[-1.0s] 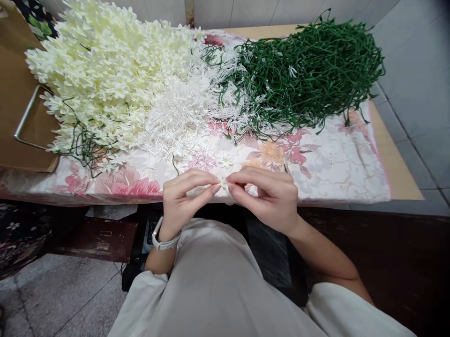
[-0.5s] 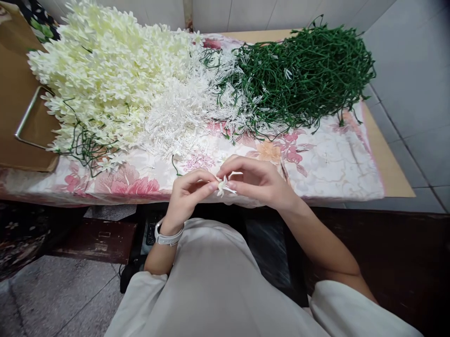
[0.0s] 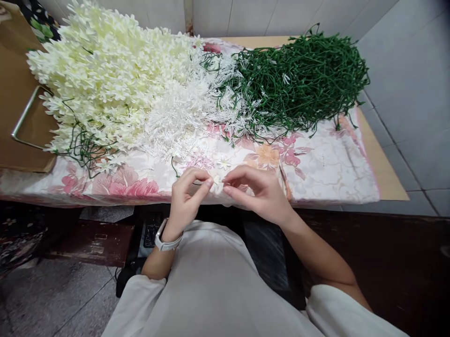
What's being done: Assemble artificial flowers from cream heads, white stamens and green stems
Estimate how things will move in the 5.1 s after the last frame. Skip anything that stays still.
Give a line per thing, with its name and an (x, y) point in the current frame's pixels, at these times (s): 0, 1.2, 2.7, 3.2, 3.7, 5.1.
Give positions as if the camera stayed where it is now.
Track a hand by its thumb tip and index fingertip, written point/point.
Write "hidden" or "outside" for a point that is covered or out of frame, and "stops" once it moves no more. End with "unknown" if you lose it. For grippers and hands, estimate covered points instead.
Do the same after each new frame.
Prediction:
thin green stem: (173, 167) (198, 182) hidden hidden hidden hidden
left hand: (212, 181)/(213, 185) (205, 184)/(206, 177) (206, 173)/(207, 179) (209, 174)/(209, 178) (209, 176)/(211, 180) (211, 180)/(214, 182)
right hand: (224, 186)/(225, 183) (223, 177)/(221, 178) (218, 177)/(214, 180) (218, 177)/(214, 179) (219, 178)/(215, 182) (222, 181)/(217, 184)

